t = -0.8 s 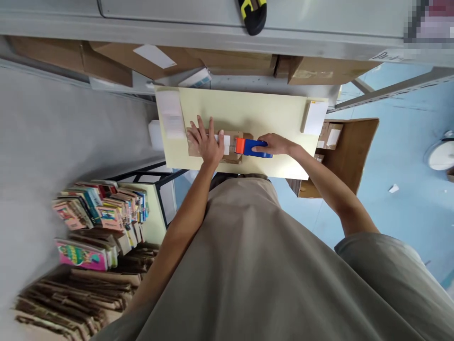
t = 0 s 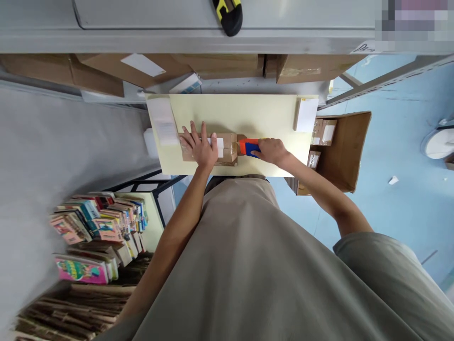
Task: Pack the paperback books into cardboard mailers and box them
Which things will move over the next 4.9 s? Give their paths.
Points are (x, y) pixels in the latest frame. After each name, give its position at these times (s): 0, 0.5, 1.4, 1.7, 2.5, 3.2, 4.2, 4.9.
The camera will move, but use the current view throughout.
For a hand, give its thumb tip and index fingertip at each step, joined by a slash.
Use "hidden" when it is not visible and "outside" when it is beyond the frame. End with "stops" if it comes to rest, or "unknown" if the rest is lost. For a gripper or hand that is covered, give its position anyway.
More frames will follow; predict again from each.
small brown cardboard mailer box: (213, 148) (209, 150) (191, 159) (191, 159) (212, 152) (218, 148) (209, 144) (211, 148)
orange and blue tape dispenser: (253, 148) (255, 152) outside outside outside stops
left hand: (217, 132)/(205, 120) (217, 135)/(206, 121) (145, 49)/outside (179, 106)/(168, 72) (195, 143)/(194, 153) (198, 158)/(202, 150) (183, 145)/(186, 143) (204, 164)/(206, 168)
right hand: (252, 152)/(260, 148) (245, 157)/(250, 157) outside (129, 8)/outside (225, 148)/(236, 145) (245, 161)/(242, 151) (244, 143)/(248, 153) (233, 142)/(226, 130)

